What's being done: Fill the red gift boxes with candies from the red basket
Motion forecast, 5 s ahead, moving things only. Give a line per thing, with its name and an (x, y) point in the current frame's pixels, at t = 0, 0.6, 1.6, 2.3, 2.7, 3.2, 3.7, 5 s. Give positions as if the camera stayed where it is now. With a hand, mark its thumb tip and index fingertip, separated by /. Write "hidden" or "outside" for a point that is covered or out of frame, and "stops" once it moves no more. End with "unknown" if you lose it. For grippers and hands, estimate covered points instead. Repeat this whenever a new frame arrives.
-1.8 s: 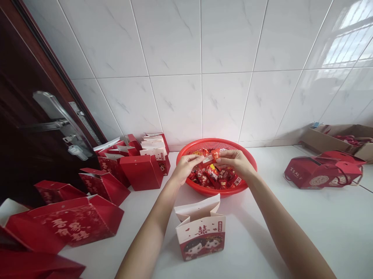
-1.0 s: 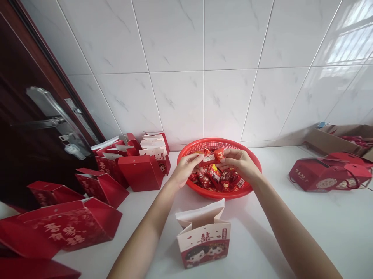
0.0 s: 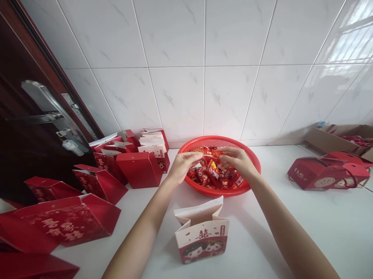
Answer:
small bunch of red and white wrapped candies: (209, 156) (209, 161) (200, 156) (208, 163) (210, 166) (207, 160) (208, 159) (203, 155)
left hand: (204, 157)/(203, 155) (207, 162)/(205, 157) (205, 157)/(198, 149) (213, 163)/(211, 162) (215, 165)/(214, 167) (208, 157)/(208, 159) (209, 157)/(208, 159) (203, 152)/(201, 150)
right hand: (217, 156)/(217, 152) (216, 157)/(217, 158) (219, 150)/(219, 151) (213, 162)/(215, 159) (213, 162)/(214, 159) (226, 173)/(222, 169) (228, 179)/(224, 173) (212, 160)/(210, 159)

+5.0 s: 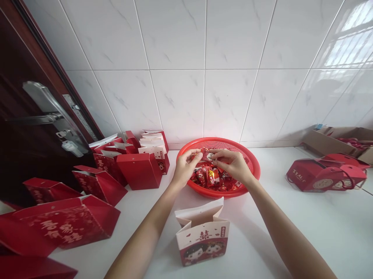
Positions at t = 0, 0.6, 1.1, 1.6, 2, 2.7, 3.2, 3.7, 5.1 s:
right hand: (213, 162)/(211, 160) (224, 157)/(230, 162) (235, 179)/(223, 173) (232, 178)/(219, 174) (231, 167)/(224, 169) (232, 177)/(224, 176) (230, 174)/(226, 177) (234, 177)/(225, 177) (228, 167)/(224, 167)

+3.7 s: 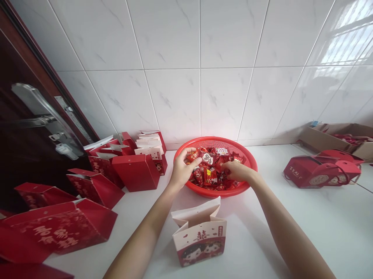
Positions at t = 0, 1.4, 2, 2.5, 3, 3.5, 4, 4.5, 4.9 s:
red wrapped candy with round white label: hidden hidden hidden hidden hidden hidden hidden (218, 148) (206, 154)
right hand: (232, 176)/(223, 176) (225, 166)/(221, 166) (232, 172)/(226, 176) (224, 178)/(213, 165) (223, 173)/(213, 173) (222, 171)/(217, 170) (220, 154)/(223, 152) (218, 147)/(219, 147) (207, 151)/(210, 152)

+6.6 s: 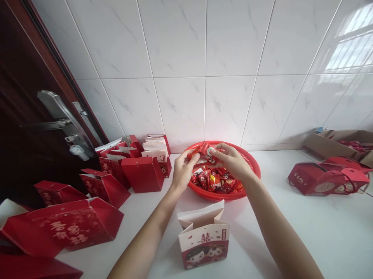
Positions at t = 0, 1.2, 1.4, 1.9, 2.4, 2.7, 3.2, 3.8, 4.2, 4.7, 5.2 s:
cream and red gift box with cartoon couple: (203, 239) (205, 245) (204, 246) (199, 249) (200, 249) (203, 254) (205, 258) (208, 265) (208, 264) (205, 255) (202, 239)
small bunch of red and white wrapped candies: (196, 156) (194, 233) (192, 230) (187, 221) hidden hidden hidden hidden hidden hidden hidden
red wrapped candy with round white label: (207, 150) (216, 204) (208, 207) (211, 218) (203, 221) (201, 228) (201, 233) (201, 243) (199, 236) (202, 248) hidden
left hand: (201, 153)/(201, 150) (199, 233)/(191, 242) unknown
right hand: (209, 148)/(209, 151) (222, 200)/(213, 200) (214, 202)/(214, 211) (216, 212)/(221, 226) (210, 218)/(213, 227) (210, 223)/(215, 233) (207, 229)/(211, 234) (207, 238)/(201, 240) (208, 233)/(201, 238) unknown

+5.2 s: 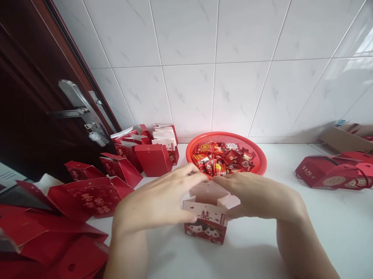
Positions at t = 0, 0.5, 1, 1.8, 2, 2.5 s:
cream and red gift box with cartoon couple: (207, 217) (205, 211) (212, 212) (214, 207) stops
left hand: (197, 213)/(209, 185) (192, 190)/(193, 189) (199, 200)/(200, 194) (205, 190)/(206, 190) (203, 188)/(202, 186) (205, 188)/(195, 190)
right hand: (226, 214)/(214, 191) (225, 187)/(220, 185) (236, 192)/(227, 191) (233, 191)/(231, 190) stops

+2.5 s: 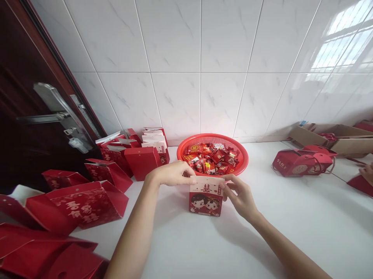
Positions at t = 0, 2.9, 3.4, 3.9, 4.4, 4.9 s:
cream and red gift box with cartoon couple: (206, 197) (278, 161) stops
red gift box with rounded flaps and cord handles: (76, 263) (76, 263) (102, 250) (205, 205) (205, 213) (205, 212)
right hand: (221, 182)/(220, 184) outside/(88, 254) (125, 213)/(131, 219) (216, 181)/(217, 191) (217, 186)/(216, 193) (218, 187)/(216, 194)

